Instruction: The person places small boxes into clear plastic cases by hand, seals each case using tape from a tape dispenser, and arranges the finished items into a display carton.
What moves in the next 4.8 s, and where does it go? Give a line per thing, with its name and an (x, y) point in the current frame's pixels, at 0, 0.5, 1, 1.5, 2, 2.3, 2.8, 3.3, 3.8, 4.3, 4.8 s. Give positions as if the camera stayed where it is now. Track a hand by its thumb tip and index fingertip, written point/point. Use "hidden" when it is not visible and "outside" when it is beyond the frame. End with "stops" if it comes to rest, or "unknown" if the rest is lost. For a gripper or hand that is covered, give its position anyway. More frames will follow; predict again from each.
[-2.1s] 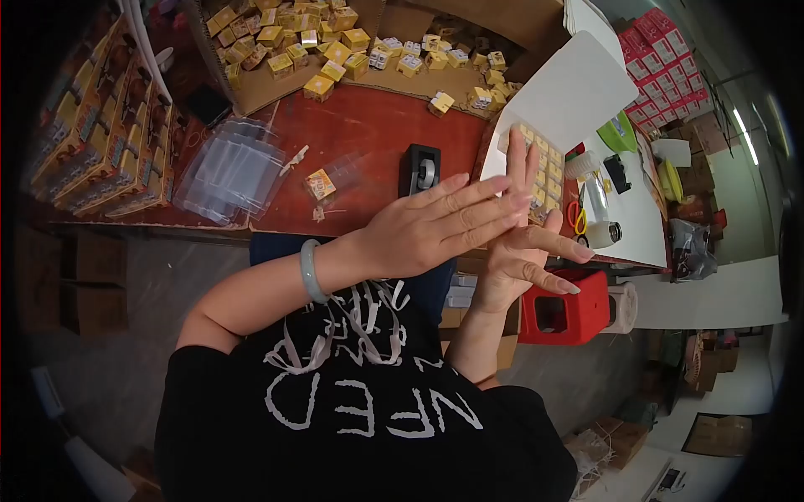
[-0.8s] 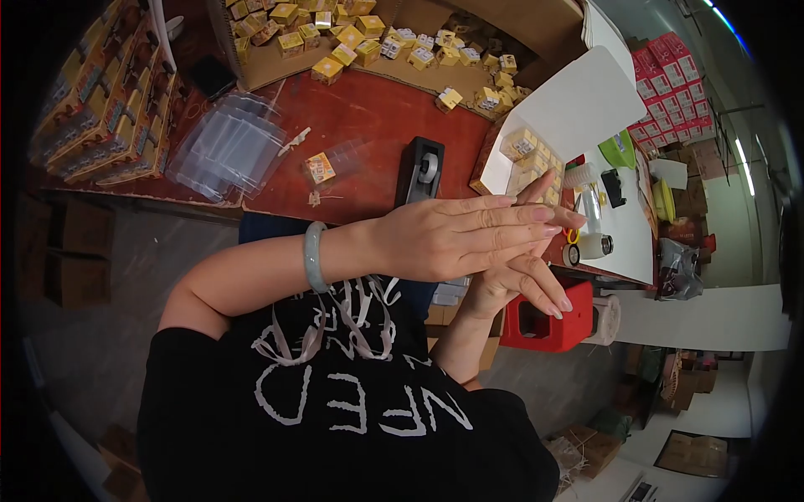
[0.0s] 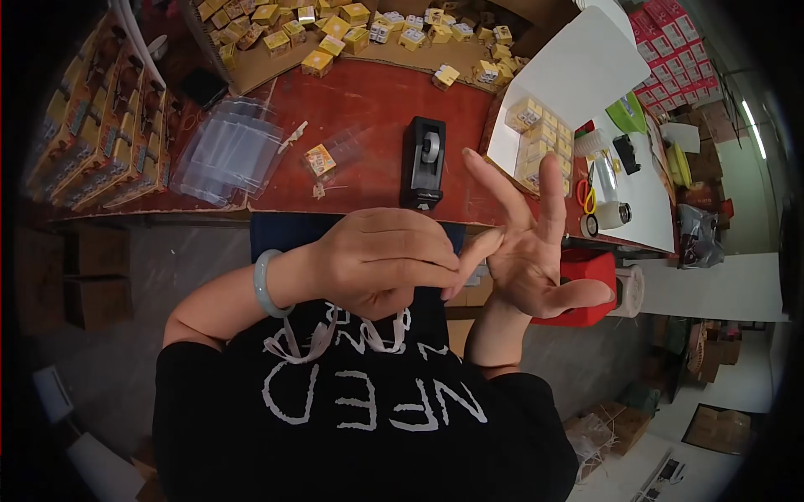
clear plastic case with yellow box inside: (330, 156) (330, 156) (330, 156) (330, 156) (330, 156) (330, 156) (342, 119) (352, 113) (331, 110) (320, 114) (289, 146)
yellow and white cube keychain: (445, 77) (445, 77) (445, 77) (445, 77) (445, 77) (445, 77) (445, 77) (445, 77) (444, 74) (423, 83) (348, 165)
left hand: (412, 268)/(451, 275) (420, 258)/(455, 254) (433, 272)/(450, 265) (449, 279)/(475, 266) (367, 238)/(393, 229) (293, 191)/(299, 158) (341, 118)/(341, 101) (379, 130)/(341, 83) (357, 124)/(338, 90) (347, 126)/(325, 93) (320, 157)/(292, 122)
right hand: (620, 303)/(545, 146) (610, 309)/(525, 150) (600, 302)/(502, 157) (608, 240)/(515, 142) (547, 193)/(480, 207) (501, 169)/(491, 163) (441, 142)/(433, 134) (366, 137)/(393, 87) (442, 82)/(450, 61) (422, 94)/(425, 63) (351, 181)/(354, 157)

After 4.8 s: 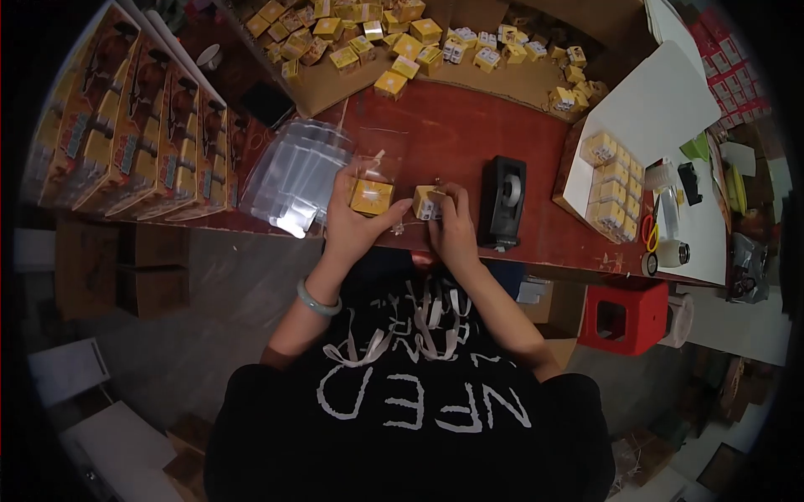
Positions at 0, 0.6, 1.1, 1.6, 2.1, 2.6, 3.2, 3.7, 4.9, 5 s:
clear plastic case with yellow box inside: (372, 191) (356, 223) (394, 223) (413, 235) (426, 262) (436, 258) (440, 264) (471, 253) (473, 250) (481, 256)
yellow and white cube keychain: (428, 203) (435, 210) (455, 195) (435, 229) (427, 254) (440, 253) (441, 263) (475, 241) hidden hidden
left hand: (405, 206)/(374, 166) (392, 233)/(348, 206) (420, 239)/(380, 204) (452, 248)/(410, 206) (465, 265)/(409, 235) (473, 266)/(412, 202) (479, 271)/(430, 197) (481, 251)/(483, 226) (480, 273)/(489, 261) (484, 273)/(491, 258)
right hand: (431, 220)/(435, 197) (435, 218)/(448, 198) (444, 205)/(471, 164) (421, 264)/(422, 202) (453, 237)/(425, 215) (447, 263)/(441, 231) (458, 268)/(446, 254) (536, 228)/(532, 219) (502, 248)/(499, 250) (499, 253)/(498, 253)

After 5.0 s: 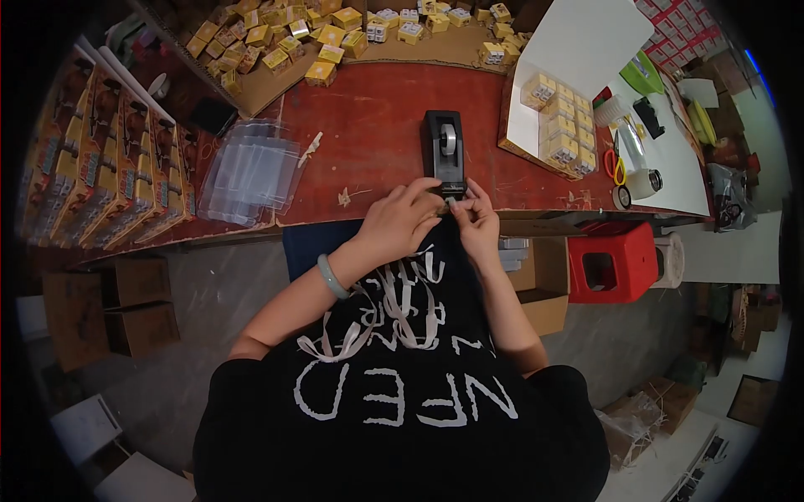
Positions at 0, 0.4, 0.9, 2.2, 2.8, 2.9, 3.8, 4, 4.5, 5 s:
clear plastic case with yellow box inside: (427, 206) (437, 220) (448, 228) (535, 96) stops
yellow and white cube keychain: hidden (440, 212) (453, 222) (536, 92) (539, 99) stops
clear plastic case: hidden hidden hidden (240, 170) (290, 167) (314, 167) (277, 179) (272, 187) (271, 205) (274, 200)
small yellow box: (330, 54) (330, 54) (330, 54) (330, 54) (330, 54) (330, 54) (330, 54) (326, 54) (339, 152) (342, 154)
left hand: (434, 223)/(438, 206) (460, 250)/(452, 187) (465, 252)/(463, 179) (295, 176)/(260, 155) (292, 169)/(291, 171) (304, 181)/(306, 181) (289, 181)/(286, 172) (290, 189)/(281, 164) (285, 200)/(272, 176) (304, 204)/(269, 179)
right hand: (451, 205)/(450, 205) (517, 189)/(513, 170) (466, 217)/(444, 177) (526, 108)/(540, 68) (403, 95)/(396, 64) (355, 128)/(336, 114) (335, 63)/(345, 53) (331, 61)/(331, 42) (367, 164)/(363, 146) (356, 170)/(347, 152)

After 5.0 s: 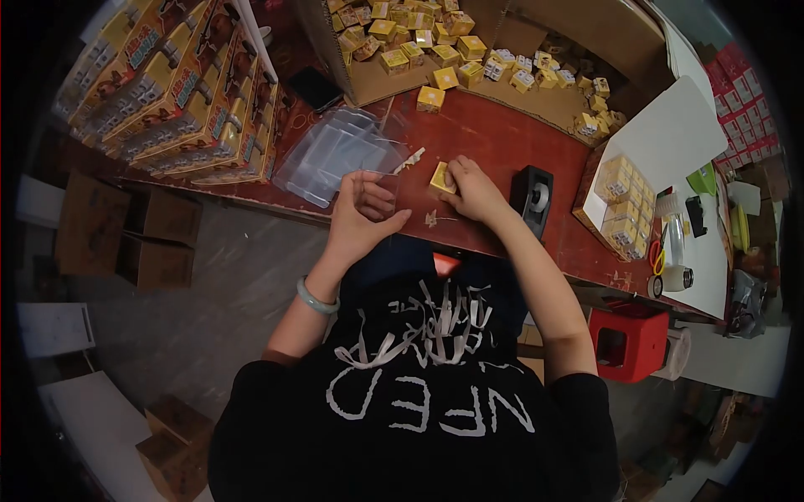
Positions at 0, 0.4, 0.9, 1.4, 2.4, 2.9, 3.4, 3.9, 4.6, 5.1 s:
clear plastic case: (376, 200) (389, 198) (430, 208) (456, 209) (482, 228) (488, 235) (500, 238) (500, 242) (516, 264) (557, 279)
small yellow box: (443, 178) (450, 171) (448, 195) (456, 210) (485, 228) (491, 233) (502, 237) (500, 239) (519, 264) (564, 279)
left hand: (406, 215)/(376, 178) (408, 219)/(383, 179) (452, 226)/(424, 181) (474, 234)/(449, 181) (495, 249)/(471, 196) (500, 251)/(480, 199) (514, 253)/(496, 196) (500, 272)/(514, 259) (516, 281)/(528, 254) (551, 310)/(567, 253)
right hand: (451, 197)/(448, 178) (445, 185)/(451, 159) (456, 214)/(449, 181) (469, 224)/(462, 202) (491, 240)/(491, 211) (507, 230)/(501, 210) (516, 235)/(510, 221) (536, 229)/(530, 233) (544, 276)/(543, 274) (585, 285)/(586, 257)

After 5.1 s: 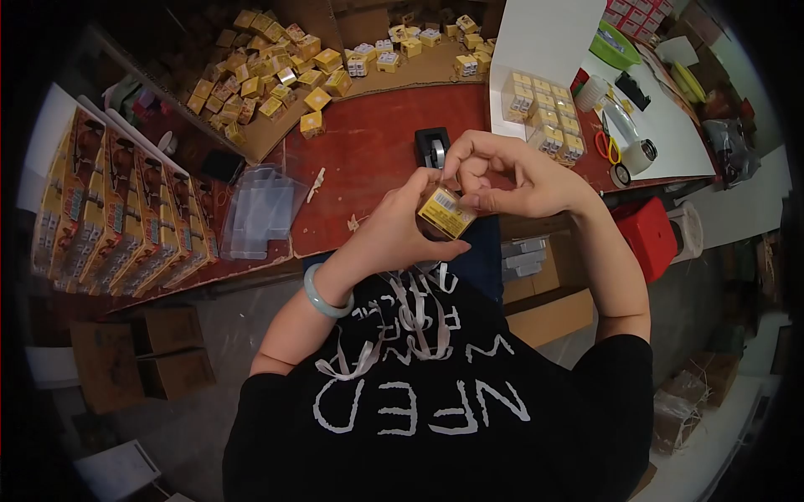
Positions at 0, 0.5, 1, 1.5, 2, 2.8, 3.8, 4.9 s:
clear plastic case: (443, 217) (449, 214) (396, 175) (380, 164) (342, 188) (300, 226) (345, 217) (373, 223)
small yellow box: (446, 213) (450, 214) (383, 169) (372, 173) (339, 192) (301, 229) (348, 224) hidden
yellow and white cube keychain: (466, 65) (466, 65) (466, 65) (466, 65) (462, 66) (376, 205) (346, 189) (375, 217)
left hand: (463, 249)/(451, 188) (458, 215)/(450, 177) (405, 200)/(343, 137) (396, 182)/(358, 159) (362, 198)/(323, 178) (320, 225)/(278, 205) (376, 215)/(332, 196) (400, 220)/(351, 202)
right hand: (467, 207)/(450, 179) (459, 188)/(432, 162) (452, 174)/(441, 172) (405, 130)/(402, 141) (458, 73)/(468, 59) (362, 195)/(357, 185) (337, 212)/(331, 169) (376, 194)/(359, 183)

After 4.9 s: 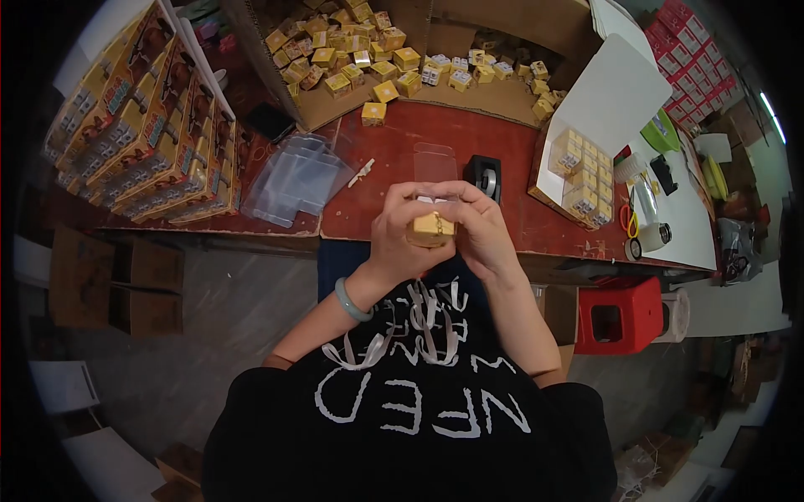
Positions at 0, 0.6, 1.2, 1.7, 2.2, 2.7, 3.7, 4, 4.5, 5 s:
clear plastic case: (432, 228) (432, 227) (435, 227) (462, 234) (453, 239) (456, 233) (499, 259) (502, 257) (505, 257) (510, 259)
small yellow box: hidden hidden hidden (454, 244) hidden hidden (478, 289) (483, 288) stops
yellow and white cube keychain: (433, 223) (433, 222) (434, 223) (469, 226) hidden hidden (506, 254) (510, 253) (513, 252) (518, 255)
left hand: (453, 233)/(423, 202) (460, 234)/(412, 182) (467, 239)/(426, 177) (473, 250)/(470, 222) (465, 260)/(468, 249) (469, 255)/(473, 242) (518, 290)/(519, 238) (523, 287)/(523, 238) (524, 292)/(526, 238) (527, 294)/(529, 226)
right hand: (445, 203)/(429, 187) (430, 236)/(431, 200) (440, 237)/(432, 217) (512, 220)/(509, 220) (496, 216)/(488, 225) (484, 239)/(482, 243) (554, 225)/(548, 192) (554, 239)/(546, 184) (545, 304)/(536, 194) (538, 249)/(523, 209)

